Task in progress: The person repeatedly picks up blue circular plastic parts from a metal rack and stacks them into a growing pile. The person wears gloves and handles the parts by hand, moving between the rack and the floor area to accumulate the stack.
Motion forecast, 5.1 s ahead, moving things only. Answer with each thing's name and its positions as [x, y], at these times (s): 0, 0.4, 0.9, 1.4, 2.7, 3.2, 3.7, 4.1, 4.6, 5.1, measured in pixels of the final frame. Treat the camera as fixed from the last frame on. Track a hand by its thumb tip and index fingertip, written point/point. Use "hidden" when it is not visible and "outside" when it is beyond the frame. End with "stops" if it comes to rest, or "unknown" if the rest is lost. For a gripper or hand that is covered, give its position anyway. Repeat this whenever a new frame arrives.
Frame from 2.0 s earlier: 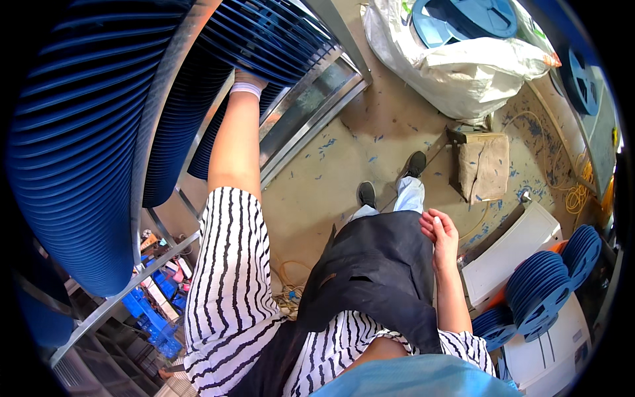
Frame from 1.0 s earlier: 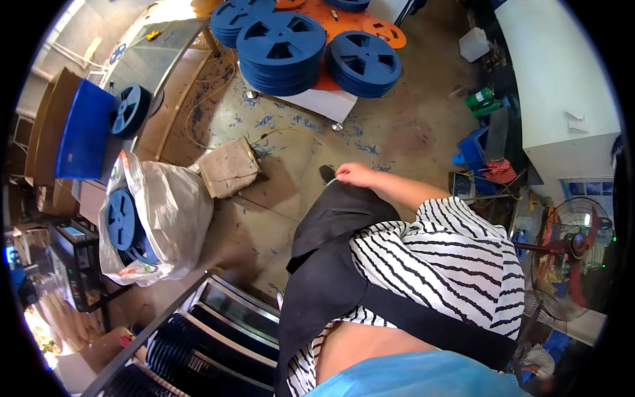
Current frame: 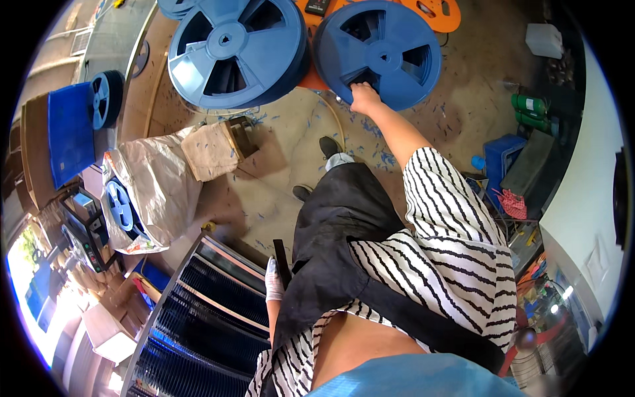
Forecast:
stack of blue plastic reel discs: [378, 56] [386, 61] [397, 44] [407, 57] [216, 316] [188, 306] [167, 267] [170, 253] [173, 266] [176, 299]
small bunch of blue reel discs: hidden hidden hidden hidden hidden hidden [206, 328] [208, 336] [216, 340] [201, 320]
left hand: [271, 262]/[276, 255] [279, 262]/[275, 254] [284, 258]/[282, 249] [294, 262]/[294, 257] [248, 357]/[243, 354] [200, 306]/[203, 313] [217, 333]/[202, 321] [219, 344]/[205, 331] [218, 342]/[211, 325] [197, 320]/[190, 303]
right hand: [351, 110]/[353, 90] [373, 119]/[374, 100] [369, 95]/[368, 82] [394, 106]/[391, 98] [178, 315]/[193, 323] [150, 298]/[166, 307] [136, 278]/[148, 281] [130, 270]/[145, 271] [134, 280]/[149, 285] [180, 319]/[185, 308]

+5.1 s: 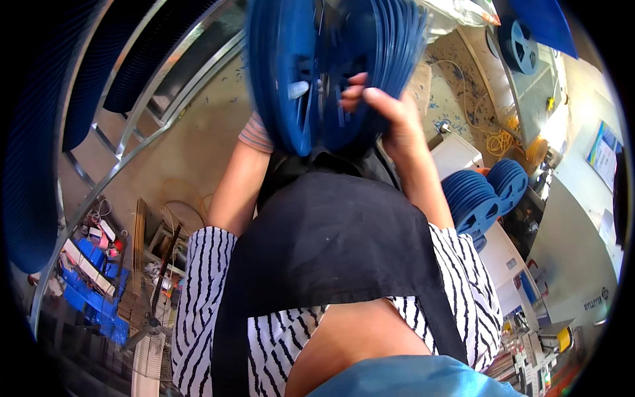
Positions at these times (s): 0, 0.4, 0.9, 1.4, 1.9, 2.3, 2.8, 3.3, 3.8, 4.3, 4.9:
stack of blue plastic reel discs: [375, 65] [399, 90] [412, 77] [404, 68] [379, 72] [401, 83] [402, 96] [393, 106] [383, 110] [375, 111] [397, 103]
small bunch of blue reel discs: [283, 69] [225, 76] [213, 85] [223, 87] [321, 72] [255, 74] [213, 85] [190, 12] outside outside outside
left hand: [312, 85]/[333, 62] [223, 108]/[263, 77] [189, 123]/[225, 90] [221, 98]/[256, 83] [328, 76]/[344, 89] [250, 94]/[298, 73] [213, 102]/[254, 78] [216, 19]/[205, 5] outside outside [243, 90]/[247, 76]
right hand: [370, 90]/[357, 79] [452, 87]/[432, 84] [493, 138]/[472, 130] [488, 125]/[465, 117] [354, 100]/[336, 94] [435, 87]/[419, 79] [441, 95]/[425, 90] [425, 110]/[412, 105] [411, 118]/[398, 112] [399, 118]/[386, 115] [460, 170]/[441, 160]

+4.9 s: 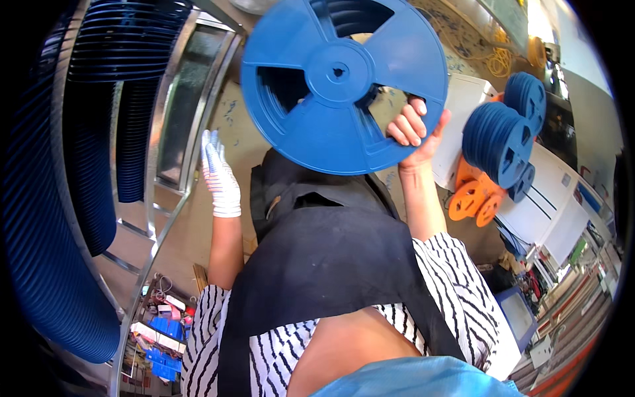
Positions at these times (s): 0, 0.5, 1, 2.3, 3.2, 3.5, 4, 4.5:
stack of blue plastic reel discs: [343, 79] [353, 119] [418, 134] [388, 152] [421, 102] [404, 92] [401, 125] [400, 110]
small bunch of blue reel discs: hidden hidden [266, 146] [326, 135] [228, 156] [196, 172] [296, 136] [279, 145]
left hand: [206, 146]/[207, 130] [336, 142]/[281, 95] [249, 169]/[292, 134] [342, 143]/[348, 116] [226, 185]/[264, 136] [211, 187]/[233, 143] [314, 154]/[280, 119] [301, 160]/[324, 127]
right hand: [453, 113]/[424, 113] [454, 132]/[421, 129] [457, 126]/[435, 124] [395, 172]/[366, 147] [492, 156]/[473, 134] [488, 144]/[474, 128] [449, 158]/[406, 127] [409, 144]/[393, 123]

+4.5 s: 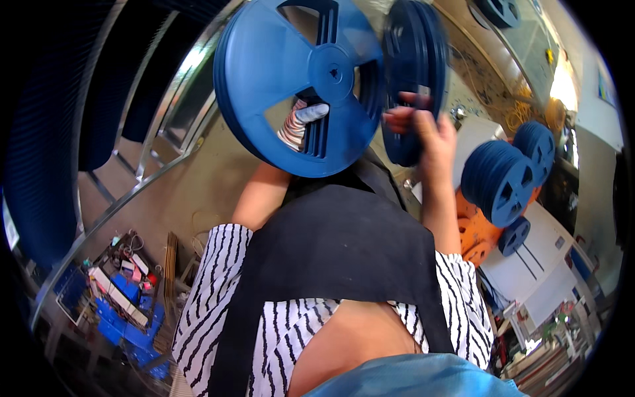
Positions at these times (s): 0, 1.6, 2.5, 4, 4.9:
stack of blue plastic reel discs: [415, 79] [359, 100] [360, 60] [443, 106] [378, 60]
small bunch of blue reel discs: [303, 81] [170, 31] [172, 20] hidden hidden
left hand: [317, 101]/[344, 90] [194, 29]/[186, 17] [219, 98]/[216, 88] [251, 89]/[301, 71] [289, 85]/[286, 65]
right hand: [418, 105]/[406, 95] [382, 92]/[371, 97] [435, 100]/[410, 87] [483, 132]/[456, 116] [433, 93]/[393, 72]

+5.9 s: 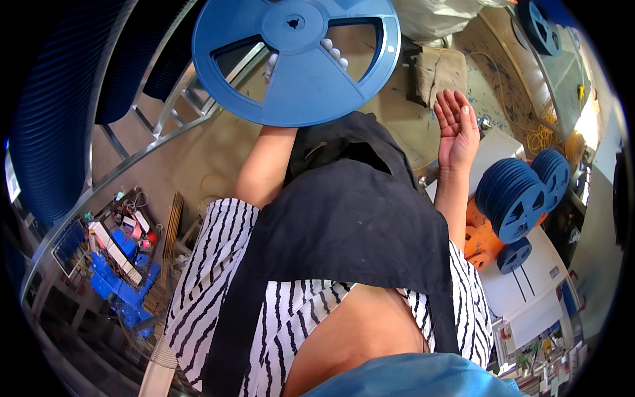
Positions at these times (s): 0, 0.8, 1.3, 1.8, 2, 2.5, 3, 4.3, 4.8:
stack of blue plastic reel discs: [296, 35] [206, 8] outside hidden hidden hidden hidden hidden hidden
tall stack of blue reel discs: [511, 198] [511, 198] [511, 198] [511, 198] [511, 198] [503, 201] [500, 197] [520, 212] [421, 124]
left hand: [273, 53]/[320, 37] [213, 5]/outside outside outside [296, 16]/[298, 23] [307, 61]/[305, 62] [319, 63]/[313, 61] [361, 81]/[361, 66] [455, 107]/[471, 104]
right hand: [467, 106]/[456, 93] [415, 79]/[407, 73] [408, 78]/[403, 74] [449, 171]/[443, 169] [486, 215]/[486, 223] [492, 203]/[504, 209] [474, 226]/[479, 223] [490, 237]/[496, 235] [432, 208]/[433, 201]

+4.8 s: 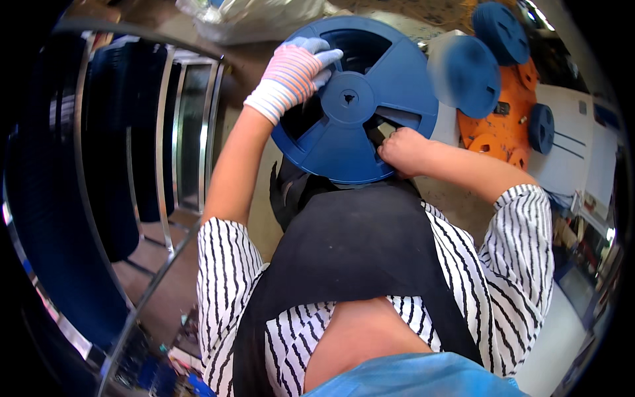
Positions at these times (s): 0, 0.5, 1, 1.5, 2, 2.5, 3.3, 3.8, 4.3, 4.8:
tall stack of blue reel discs: [352, 99] [334, 101] [336, 97] [336, 89] [373, 86] [375, 92] [378, 96] [378, 82] [353, 118] [349, 125]
left hand: [325, 68]/[335, 51] [281, 96]/[282, 88] [273, 92]/[274, 88] [204, 102]/[195, 92] [240, 183]/[231, 181] [297, 104]/[260, 105] [306, 99]/[260, 93] [246, 173]/[235, 168] [267, 197]/[254, 191] [281, 177]/[272, 170]
right hand: [402, 164]/[398, 156] [406, 153]/[402, 148] [405, 149]/[403, 144] [407, 144]/[401, 139] [417, 158]/[407, 150] [417, 160]/[406, 153] [417, 165]/[408, 158] [395, 156]/[390, 147] [390, 176]/[383, 168] [388, 182]/[381, 173]

